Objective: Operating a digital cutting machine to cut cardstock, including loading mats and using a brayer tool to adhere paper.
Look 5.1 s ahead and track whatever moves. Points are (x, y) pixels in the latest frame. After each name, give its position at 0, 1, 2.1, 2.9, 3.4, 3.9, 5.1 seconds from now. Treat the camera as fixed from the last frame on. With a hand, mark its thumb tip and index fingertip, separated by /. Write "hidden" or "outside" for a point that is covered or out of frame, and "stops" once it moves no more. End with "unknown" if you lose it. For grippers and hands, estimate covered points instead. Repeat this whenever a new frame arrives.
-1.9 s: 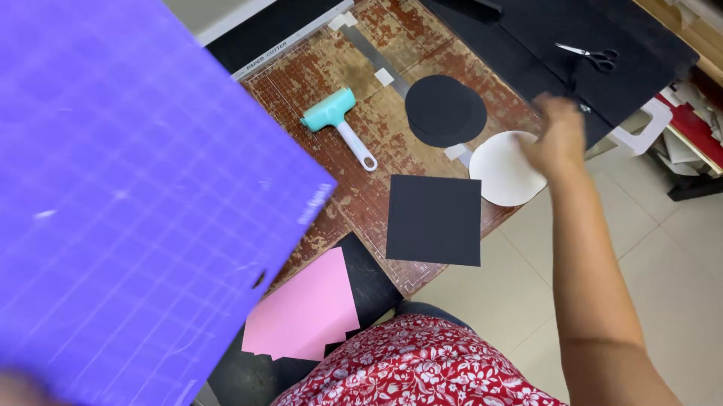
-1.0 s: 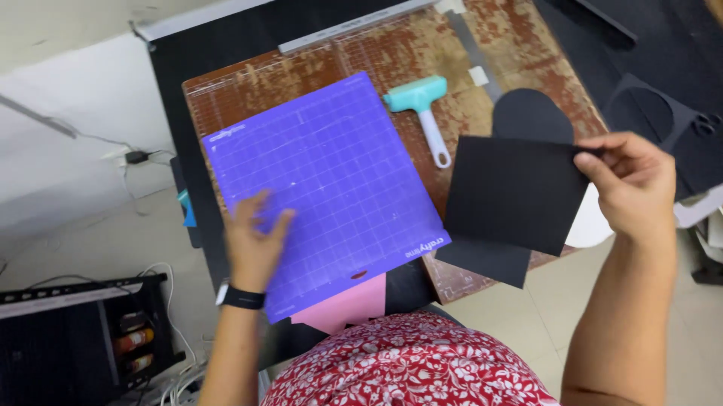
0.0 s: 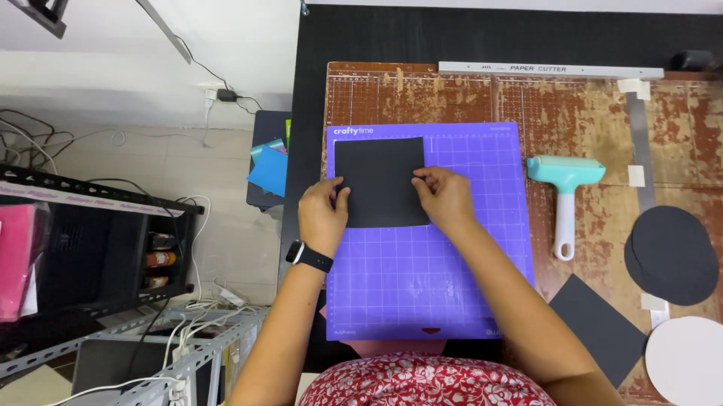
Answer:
purple cutting mat: (427, 231) (427, 231) (445, 231) (447, 243) (441, 240) (229, 344) outside
black cardstock square: (382, 183) (379, 180) (381, 202) (381, 202) (383, 209) outside outside
teal and white brayer: (566, 192) (566, 192) (395, 219) (430, 217) (520, 141) hidden hidden
left hand: (347, 189)/(343, 179) (344, 185)/(341, 175) (396, 332)/(400, 319) (393, 337)/(398, 318) (399, 310)/(387, 286) outside outside
right hand: (415, 182)/(414, 175) (415, 180)/(412, 172) (407, 231)/(396, 206) (443, 238)/(432, 196) (515, 169)/(524, 130) (458, 189)/(446, 166) outside

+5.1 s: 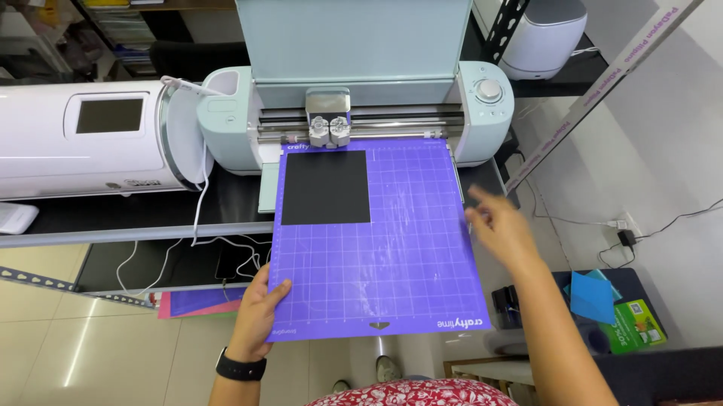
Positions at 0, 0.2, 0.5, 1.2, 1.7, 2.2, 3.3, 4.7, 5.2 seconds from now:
clear plastic sheet: hidden hidden hidden (546, 340) (546, 337) (553, 325) (549, 330) (544, 335) (543, 334)
left hand: (289, 281)/(289, 260) (290, 281)/(290, 260) (290, 281)/(290, 264) (242, 184)/(249, 181) (249, 185)/(254, 191) (419, 138)/(417, 133) (305, 147)/(302, 153) (239, 177)/(237, 191) (237, 175)/(235, 188)
right hand: (472, 210)/(473, 181) (481, 163)/(488, 115) (479, 165)/(489, 114) (604, 331)/(609, 336) (597, 333)/(598, 337) (591, 340)/(590, 347) (587, 334)/(589, 344) (587, 333)/(585, 339) (585, 315)/(586, 309)

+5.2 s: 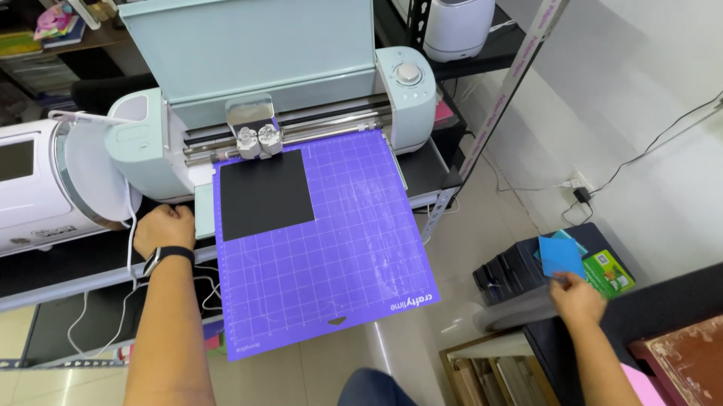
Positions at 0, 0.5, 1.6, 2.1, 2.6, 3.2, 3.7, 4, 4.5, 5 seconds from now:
clear plastic sheet: (520, 310) (494, 320) hidden hidden (527, 311) stops
right hand: (555, 282)/(555, 276) (427, 145)/(423, 100) unknown

